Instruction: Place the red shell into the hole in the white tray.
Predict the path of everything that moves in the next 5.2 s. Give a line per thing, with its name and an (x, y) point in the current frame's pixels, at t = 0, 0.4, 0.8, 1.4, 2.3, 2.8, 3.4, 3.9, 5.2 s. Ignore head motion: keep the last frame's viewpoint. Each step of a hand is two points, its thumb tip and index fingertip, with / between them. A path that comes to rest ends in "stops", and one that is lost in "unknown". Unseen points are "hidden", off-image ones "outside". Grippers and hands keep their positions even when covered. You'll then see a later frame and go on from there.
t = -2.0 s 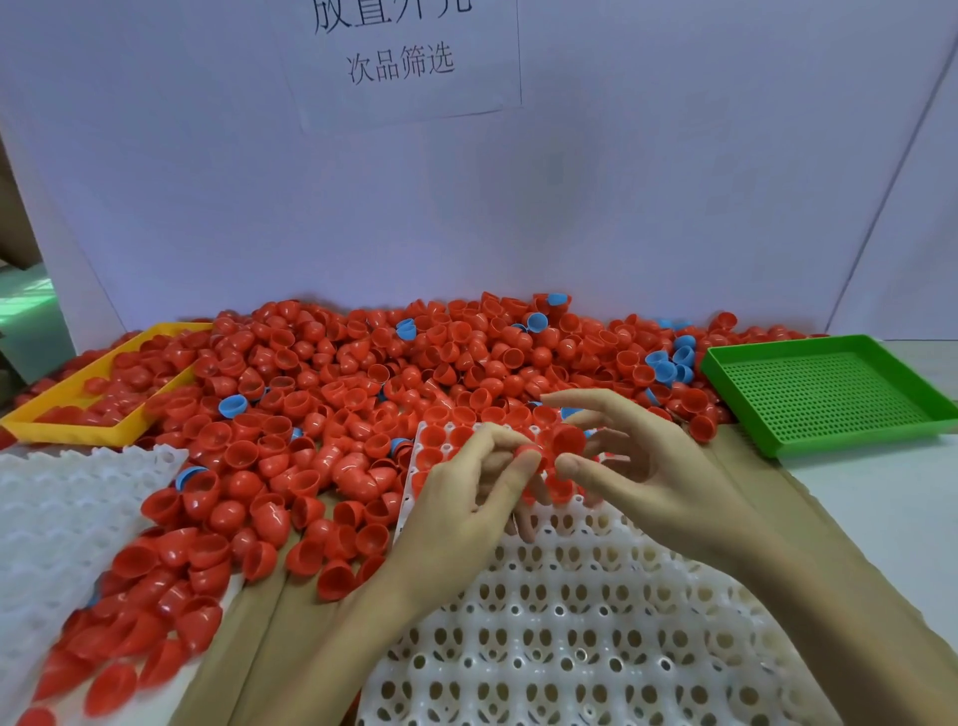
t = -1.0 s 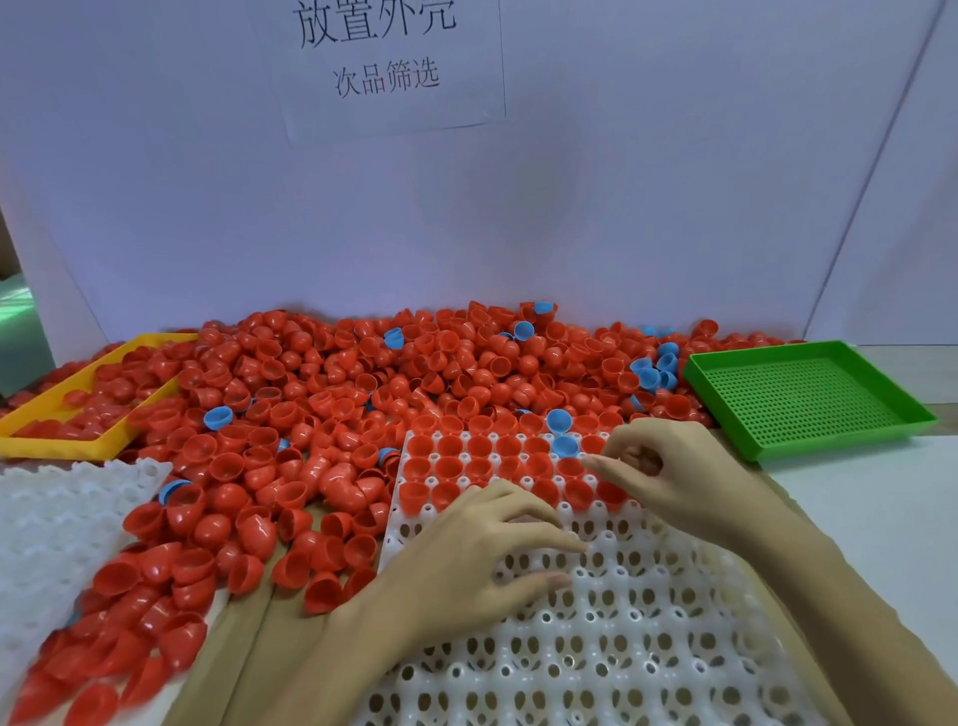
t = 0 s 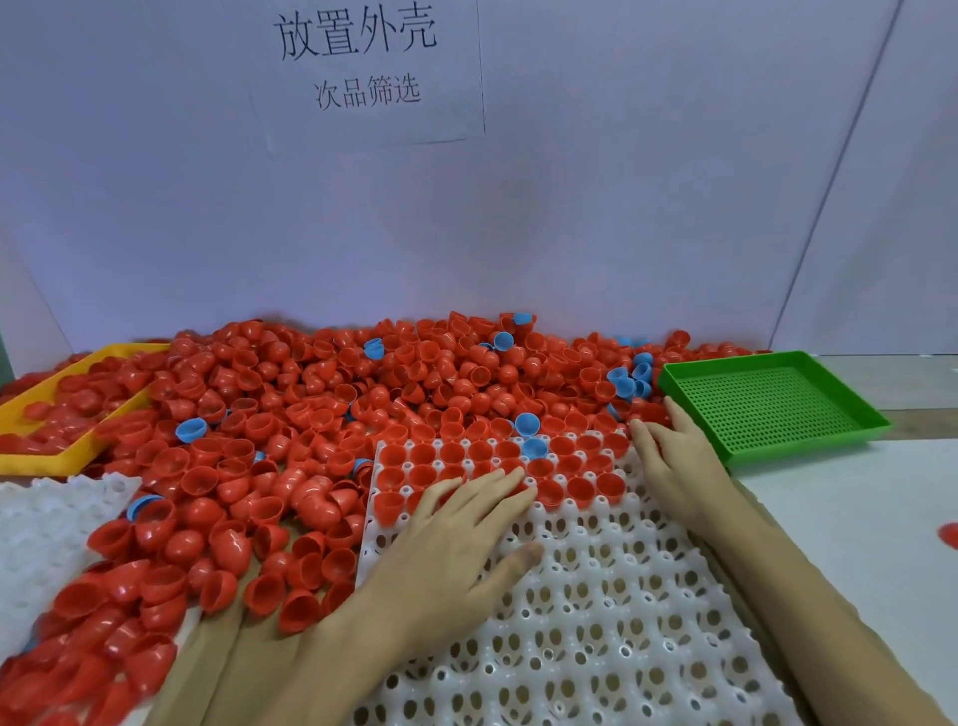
red plastic half shell: hidden (650, 400) (512, 486) (523, 474) (529, 462) (628, 467) hidden hidden hidden
red plastic half shell: hidden hidden (485, 494) (484, 483) (506, 490) hidden hidden hidden hidden
left hand: (542, 542)/(543, 474) (539, 540)/(538, 480) (532, 513)/(506, 445) (503, 493)/(513, 470) (518, 499)/(517, 481) (535, 534)/(528, 537) (528, 522)/(533, 523) (443, 386)/(427, 377) (540, 505)/(507, 497)
right hand: (632, 428)/(620, 443) (633, 414)/(614, 425) (557, 420)/(500, 456) (528, 490)/(514, 463) (533, 469)/(517, 454) (637, 431)/(611, 432) (622, 444)/(606, 441) (620, 435)/(608, 433) (546, 472)/(532, 442)

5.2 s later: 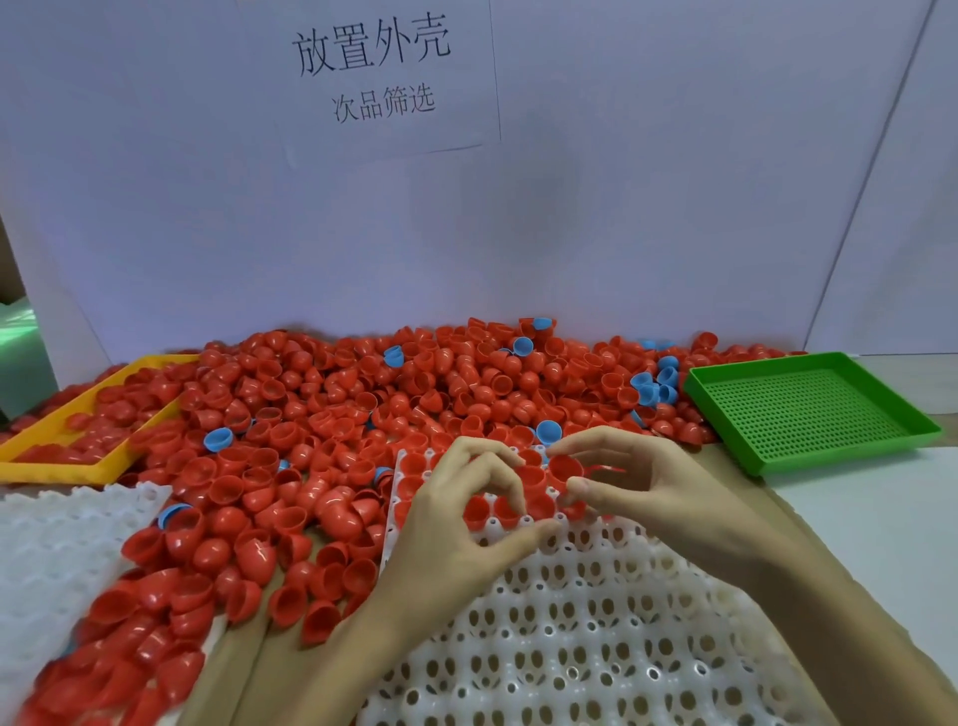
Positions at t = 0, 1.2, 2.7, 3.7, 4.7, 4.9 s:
red plastic half shell: (564, 472) (543, 469) (415, 566) (404, 580) stops
red plastic half shell: (528, 482) (521, 492) (408, 537) stops
left hand: (561, 519)/(526, 510) (545, 509)/(528, 474) (418, 554)/(411, 546) (425, 456)/(421, 479) (525, 476)/(493, 471) (524, 514)/(495, 496)
right hand: (566, 485)/(552, 452) (561, 474)/(551, 486) (531, 559)/(527, 547) (533, 554)/(527, 539) (532, 552)/(525, 535) (532, 526)/(524, 470)

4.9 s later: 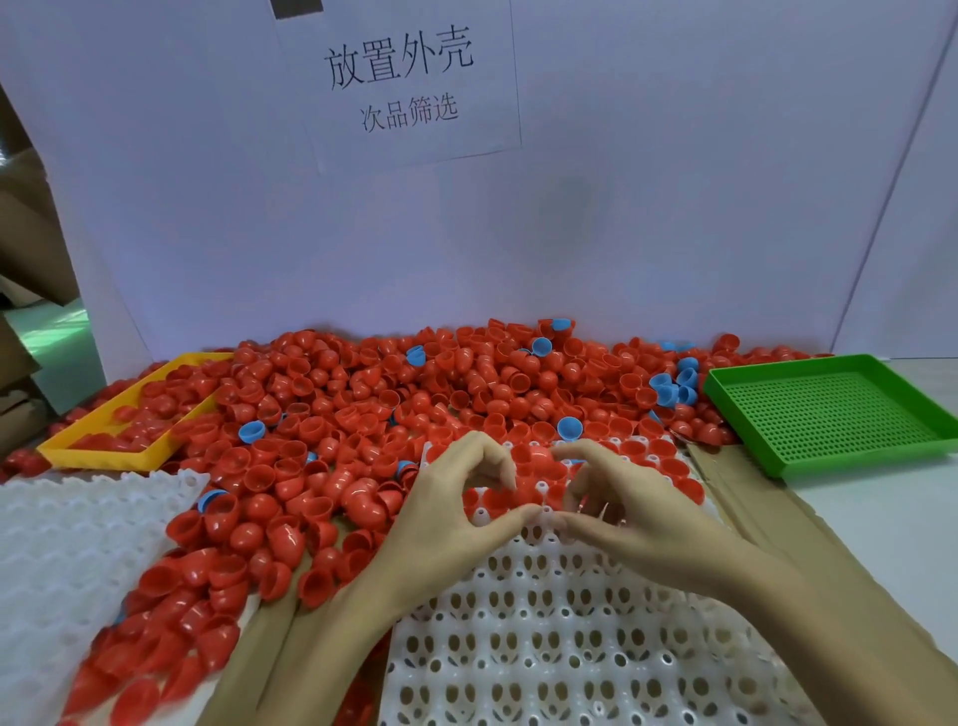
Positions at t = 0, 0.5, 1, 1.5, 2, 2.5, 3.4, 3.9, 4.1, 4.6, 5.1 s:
red plastic half shell: hidden (546, 480) (552, 464) (578, 439) (542, 474) (515, 512) (456, 562) stops
red plastic half shell: hidden (510, 494) (513, 482) (550, 457) (523, 497) (498, 508) (456, 527) stops
left hand: (538, 505)/(510, 488) (534, 506)/(517, 455) (529, 504)/(518, 446) (419, 453)/(431, 414) (513, 491)/(526, 459) (507, 492)/(518, 498) (474, 537)/(467, 533) (452, 426)/(460, 429) (464, 401)/(458, 399) (476, 394)/(462, 370) (479, 378)/(489, 375)
right hand: (547, 517)/(539, 464) (549, 508)/(541, 467) (556, 490)/(538, 460) (580, 464)/(567, 428) (547, 499)/(531, 459) (513, 546)/(514, 495) (547, 506)/(521, 492) (551, 496)/(525, 487) (554, 494)/(528, 484) (557, 492)/(533, 494) (564, 485)/(539, 480)

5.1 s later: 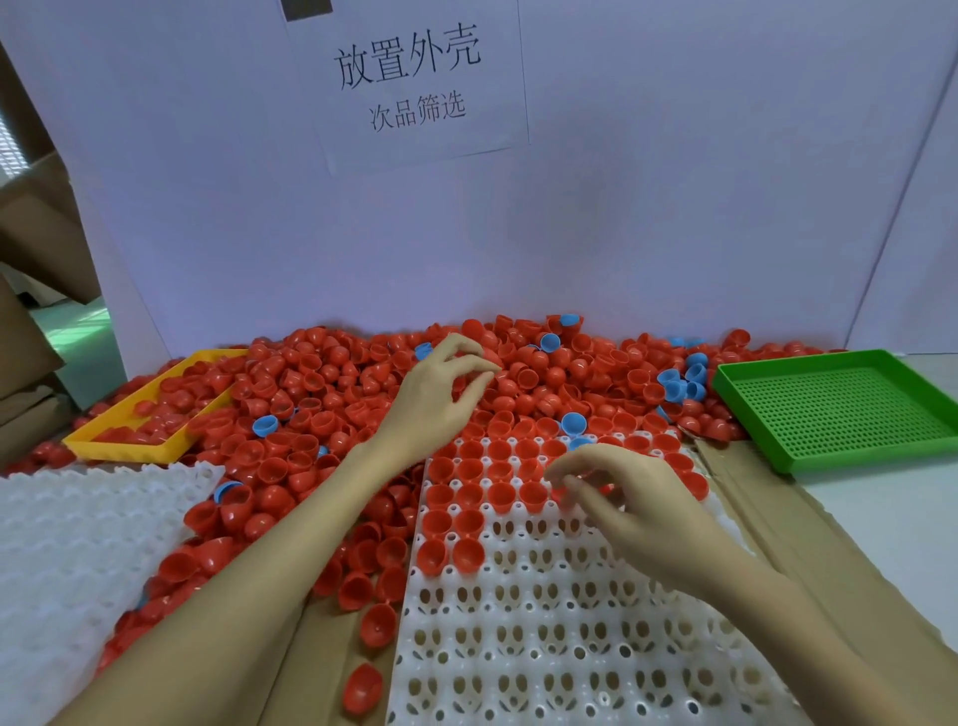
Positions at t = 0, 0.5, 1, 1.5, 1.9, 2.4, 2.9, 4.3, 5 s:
red plastic half shell: hidden (530, 443) (508, 457) (511, 465) (540, 482) (544, 485) (529, 499) (502, 555) (500, 554)
red plastic half shell: hidden (536, 481) (522, 490) (481, 482) (504, 482) (508, 477) (501, 496) (499, 523) hidden
red plastic half shell: hidden (557, 449) (551, 457) (594, 430) hidden hidden hidden hidden hidden
red plastic half shell: hidden hidden hidden hidden hidden hidden hidden (606, 441) (531, 475)
left hand: (487, 373)/(497, 370) (533, 501)/(534, 496) (513, 498)/(509, 444) (468, 457)/(508, 455) (509, 499)/(512, 447) (513, 498)/(512, 451) (486, 490)/(512, 486) (511, 512)/(511, 513) (526, 509)/(526, 451)
right hand: (570, 478)/(545, 474) (545, 477)/(530, 458) (542, 491)/(530, 475) (604, 415)/(593, 408) (624, 436)/(647, 341) (535, 513)/(524, 470) (518, 521)/(530, 504) (632, 455)/(619, 430) (544, 484)/(545, 494)

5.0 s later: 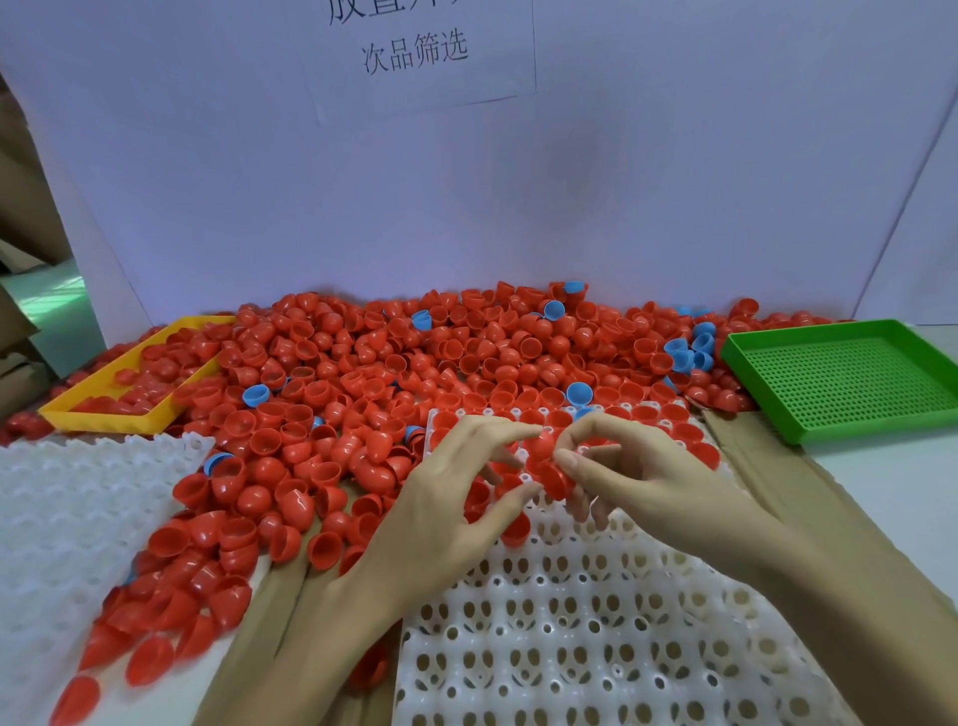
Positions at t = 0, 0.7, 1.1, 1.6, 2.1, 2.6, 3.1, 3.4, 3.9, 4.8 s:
red plastic half shell: (545, 446) (552, 444) (544, 471) (552, 524) stops
red plastic half shell: (552, 479) (527, 477) (546, 512) (544, 492) stops
red plastic half shell: hidden hidden hidden hidden hidden (493, 392) (563, 456) (557, 456) (533, 458) hidden
red plastic half shell: hidden hidden hidden hidden hidden (461, 410) (516, 468) (512, 453) (505, 456) hidden
left hand: (538, 481)/(539, 421) (523, 462)/(523, 445) (546, 503)/(553, 478) (559, 533)/(558, 527) (432, 428)/(426, 426) (457, 437)/(466, 429) (539, 485)/(510, 441) (532, 471)/(501, 423) (513, 457)/(512, 442) (452, 384)/(445, 364)
right hand: (558, 455)/(557, 465) (564, 435)/(540, 448) (577, 421)/(564, 396) (589, 418)/(573, 408) (588, 420)/(572, 412) (575, 433)/(563, 409) (538, 479)/(523, 444) (546, 474)/(534, 422) (548, 474)/(547, 470) (577, 443)/(554, 450)

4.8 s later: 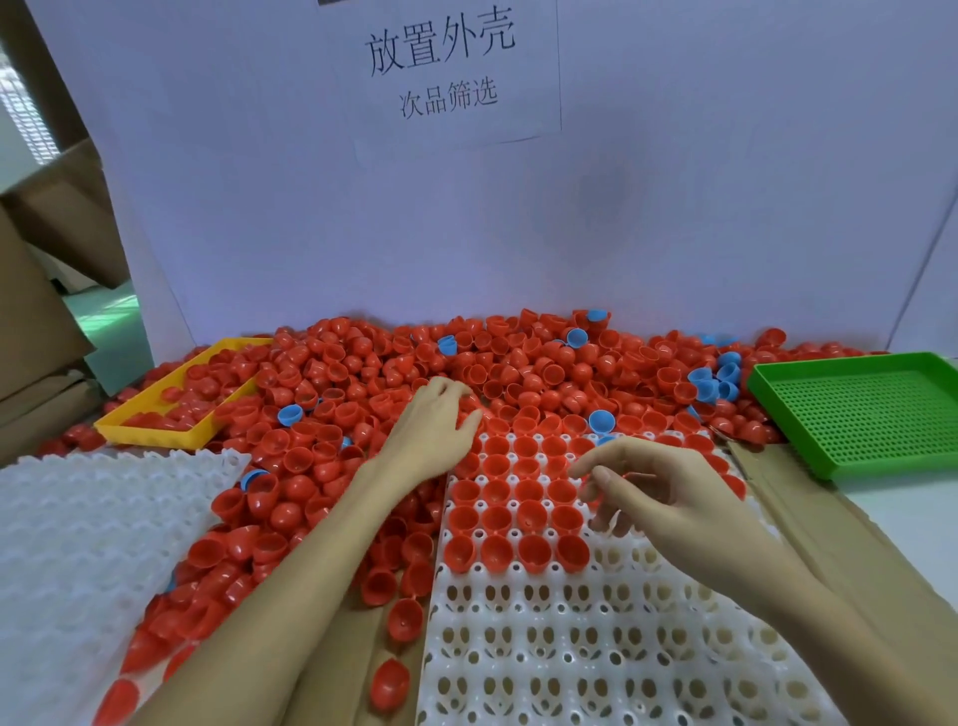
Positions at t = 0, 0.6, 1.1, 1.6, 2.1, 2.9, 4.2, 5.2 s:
red plastic half shell: hidden hidden hidden (566, 509) (569, 502) (559, 459) (611, 552) (609, 552)
red plastic half shell: hidden hidden (545, 477) (532, 486) (533, 482) (529, 492) (606, 516) hidden
left hand: (477, 408)/(470, 389) (469, 378)/(460, 361) (568, 488)/(549, 483) (543, 505)/(533, 425) (546, 502)/(538, 435) (514, 460)/(541, 439) (555, 506)/(572, 486) (567, 399)/(561, 401)
right hand: (599, 471)/(576, 478) (606, 471)/(582, 481) (570, 490)/(562, 440) (610, 450)/(625, 499) (602, 466)/(586, 420) (550, 516)/(543, 500) (584, 533)/(616, 538) (585, 506)/(574, 463)

